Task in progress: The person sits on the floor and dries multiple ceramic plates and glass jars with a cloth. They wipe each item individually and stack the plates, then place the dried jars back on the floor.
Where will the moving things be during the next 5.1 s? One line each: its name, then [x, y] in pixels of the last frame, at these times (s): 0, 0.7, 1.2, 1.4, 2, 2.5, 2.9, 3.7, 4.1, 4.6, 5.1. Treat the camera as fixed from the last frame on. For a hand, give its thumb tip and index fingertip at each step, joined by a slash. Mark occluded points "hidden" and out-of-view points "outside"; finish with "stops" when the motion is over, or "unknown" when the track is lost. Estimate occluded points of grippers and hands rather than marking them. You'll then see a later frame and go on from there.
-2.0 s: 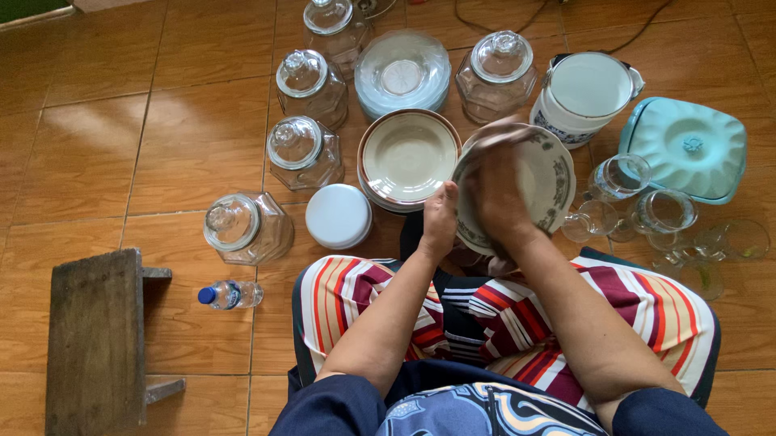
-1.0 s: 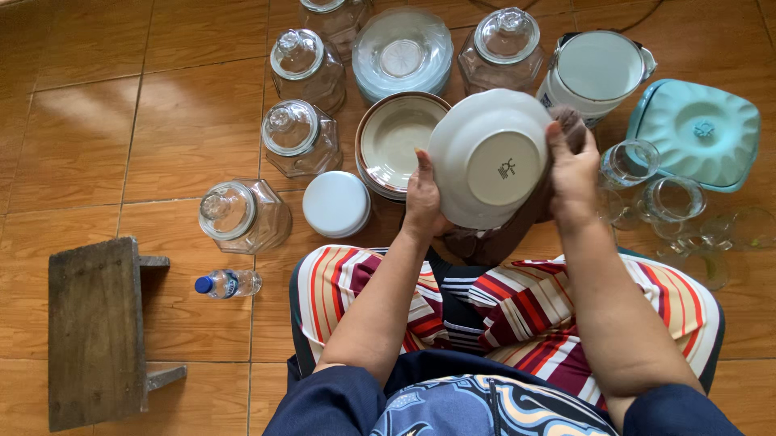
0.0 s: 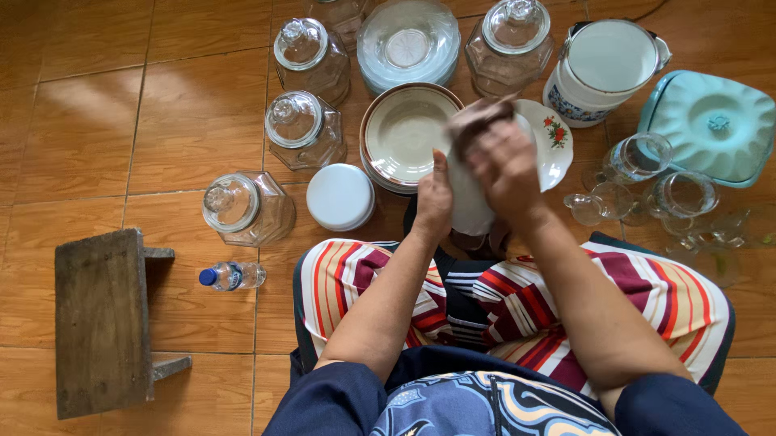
white plate with blue-grey patterned rim: [491, 170] [464, 159] [489, 186] [490, 181] [465, 153] [471, 167] [480, 160] [480, 151] [446, 143] [413, 153] [413, 152]
brown cloth: [481, 125] [499, 163] [510, 201] [509, 193] [511, 204] [475, 138] [450, 161] [512, 229] [461, 213] [461, 198] [458, 206]
left hand: [433, 155]/[468, 166] [399, 151]/[433, 142] [449, 166]/[476, 175] [447, 163]/[463, 198] [402, 152]/[436, 140] [439, 161]/[469, 160] [417, 158]/[449, 157] [403, 142]/[427, 132] [423, 146]/[421, 126] [392, 167]/[383, 156] [390, 170]/[389, 166]
right hand: [484, 150]/[483, 143] [491, 154]/[504, 151] [505, 126]/[508, 116] [510, 136]/[510, 124] [530, 133]/[527, 120] [470, 161]/[473, 141] [446, 196]/[437, 180] [554, 133]/[526, 124] [459, 188]/[450, 176] [457, 186]/[446, 172] [452, 185]/[446, 170]

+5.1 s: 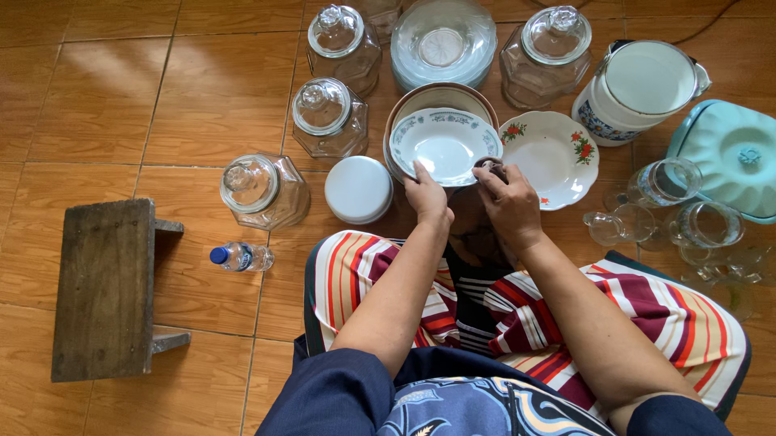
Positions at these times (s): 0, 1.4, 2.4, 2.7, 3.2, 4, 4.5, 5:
white plate with blue-grey patterned rim: [445, 147] [463, 126] stops
white plate with red flowers: [546, 159] [543, 159] [544, 161] [539, 150] [534, 138] [591, 185] [597, 179] [550, 182]
brown cloth: [483, 206] [508, 236] [592, 204] [583, 151] [554, 208] hidden hidden [573, 163]
left hand: [415, 164]/[413, 159] [498, 195]/[486, 187] [495, 173]/[508, 163] [478, 176]/[493, 160] [464, 162]/[476, 135] [568, 246]/[601, 243] [555, 224]/[570, 201] [494, 180]/[510, 170]
right hand: [479, 185]/[475, 169] [530, 208]/[530, 210] [605, 158]/[604, 149] [573, 139]/[611, 103] [584, 163]/[577, 156] [577, 182]/[577, 159] [564, 168]/[569, 146] [563, 134]/[589, 101]

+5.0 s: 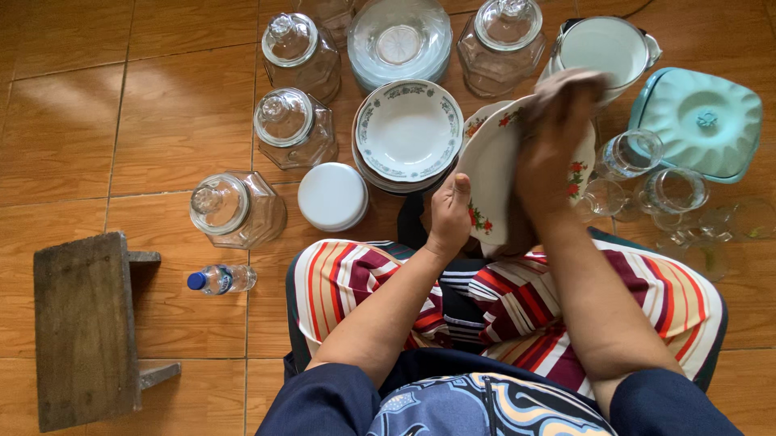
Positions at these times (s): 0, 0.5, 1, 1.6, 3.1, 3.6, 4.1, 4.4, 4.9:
white plate with red flowers: [515, 172] [487, 145] [468, 126] [521, 156] [500, 149] [494, 156] [467, 148] [470, 149] [486, 154]
brown cloth: [536, 151] [463, 135] [453, 176] [473, 146] [507, 169] [484, 134] [503, 128] [497, 175] [465, 142]
left hand: [461, 176]/[478, 164] [410, 163]/[440, 152] [393, 157]/[425, 146] [441, 161]/[468, 156] [418, 153]/[461, 153] [426, 149]/[464, 156] [390, 146]/[431, 131] [393, 145]/[432, 132] [419, 155]/[454, 151]
right hand: [523, 123]/[543, 89] [473, 168]/[461, 135] [464, 186]/[452, 178] [461, 182]/[455, 147] [458, 178]/[449, 163] [482, 159]/[476, 146] [489, 154]/[492, 135] [495, 145]/[491, 131] [454, 166]/[456, 140]

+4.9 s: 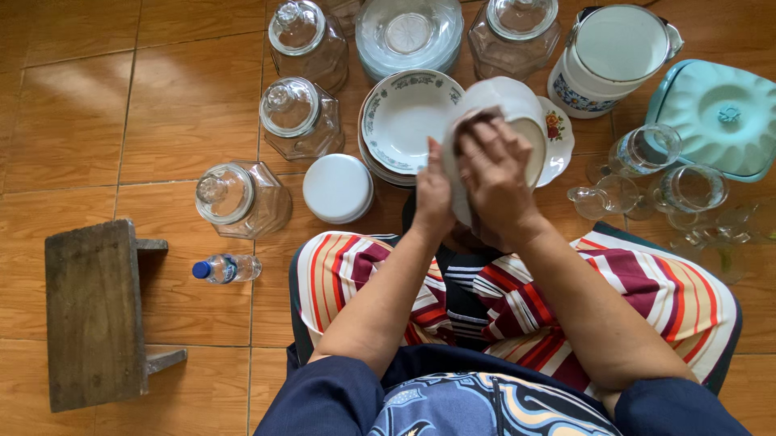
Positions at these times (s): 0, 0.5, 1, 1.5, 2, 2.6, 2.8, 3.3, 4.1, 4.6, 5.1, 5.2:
white plate with red flowers: [497, 148] [494, 141] [466, 134] [494, 127] [446, 140] [408, 137] [410, 136] [410, 130] [415, 118] stops
white plate with yellow and red roses: [558, 139] [558, 139] [558, 139] [558, 139] [558, 139] [558, 139] [558, 139] [558, 139] [558, 139] [518, 148] stops
brown cloth: [475, 136] [461, 150] [511, 178] [559, 175] [471, 201] [457, 204] [457, 204] [458, 206] [491, 231] stops
left hand: [428, 149]/[464, 144] [415, 145]/[453, 137] [387, 135]/[419, 120] [396, 123]/[421, 112] [402, 138]/[410, 133] [393, 161]/[393, 150] [393, 162]/[392, 151] [399, 166]/[380, 161] [494, 183]/[494, 170] [488, 188]/[486, 175] [491, 186]/[481, 172] [489, 184]/[481, 172]
right hand: [464, 160]/[467, 133] [451, 186]/[444, 161] [521, 137]/[523, 109] [566, 131]/[557, 110] [483, 177]/[472, 172] [465, 182]/[451, 173] [463, 183]/[450, 174] [465, 179]/[456, 167] [504, 191]/[506, 186] [495, 197]/[502, 187] [497, 196]/[497, 192] [499, 196]/[498, 192]

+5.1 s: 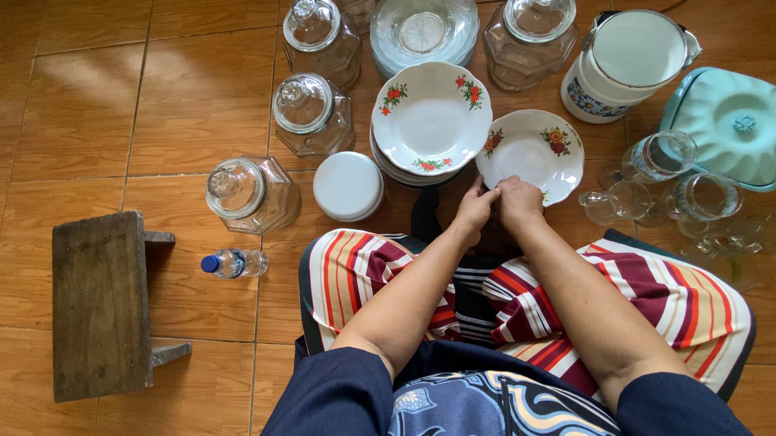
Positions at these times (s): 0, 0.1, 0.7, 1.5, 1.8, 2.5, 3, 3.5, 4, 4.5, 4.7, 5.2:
white plate with yellow and red roses: [530, 157] [530, 157] [539, 168] [542, 143] [535, 143] [557, 131] [552, 143] [563, 154] [579, 169] [518, 129] [512, 130] [508, 104]
brown cloth: [495, 236] [495, 236] [495, 236] [487, 233] [551, 193] [476, 172] [489, 149] [548, 171] [541, 171] [478, 151] [523, 169] [474, 176]
left hand: [498, 188]/[487, 174] [496, 186]/[487, 173] [478, 173]/[497, 182] [463, 145]/[479, 135] [453, 144]/[476, 133] [435, 142]/[467, 130] [443, 150]/[475, 136] [454, 152]/[488, 142] [463, 163]/[497, 156] [423, 141]/[453, 122] [423, 143]/[452, 125] [389, 131]/[431, 107]
right hand: [503, 198]/[503, 194] [505, 198]/[504, 194] [543, 189]/[541, 193] [513, 205]/[512, 201] [555, 146]/[569, 117] [481, 172]/[471, 159] [500, 163]/[491, 148] [551, 129]/[563, 115] [555, 123]/[568, 89] [495, 168]/[479, 130] [535, 131]/[543, 95] [480, 180]/[471, 168]

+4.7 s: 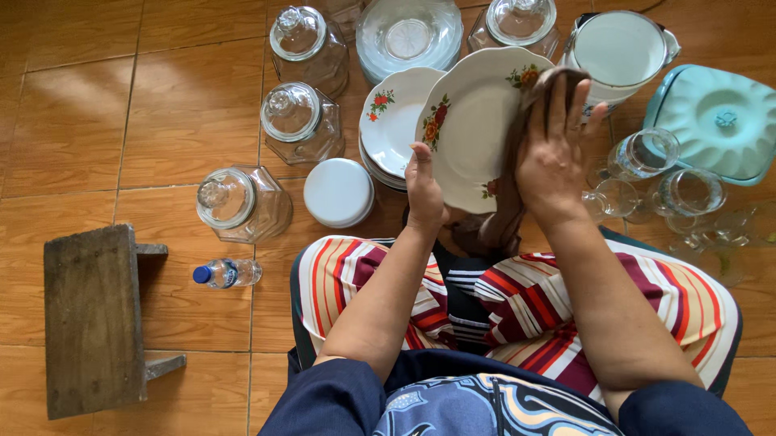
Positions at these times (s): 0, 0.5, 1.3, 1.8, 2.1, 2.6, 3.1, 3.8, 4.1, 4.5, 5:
white plate with yellow and red roses: [487, 131] [478, 108] [513, 151] [497, 186] [501, 188] [502, 196] [501, 198] [497, 200] [496, 198] [499, 198] [506, 205]
brown cloth: [514, 170] [465, 177] [553, 199] [516, 151] [545, 204] [543, 208] [543, 211] [539, 211] [537, 212] [542, 206] [564, 215]
left hand: [413, 146]/[443, 128] [380, 136]/[421, 111] [433, 158]/[472, 164] [444, 157]/[462, 191] [461, 163]/[465, 198] [471, 170]/[480, 195] [473, 169]/[475, 197] [472, 173]/[471, 201] [472, 173]/[470, 202] [477, 172]/[479, 197] [459, 157]/[489, 174]
right hand: [525, 132]/[531, 96] [470, 182]/[461, 171] [583, 104]/[581, 98] [500, 140]/[494, 124] [525, 131]/[524, 118] [515, 142]/[515, 134] [517, 143]/[515, 132] [513, 148]/[516, 140] [518, 143]/[521, 135] [517, 139]/[519, 132] [535, 131]/[529, 128]

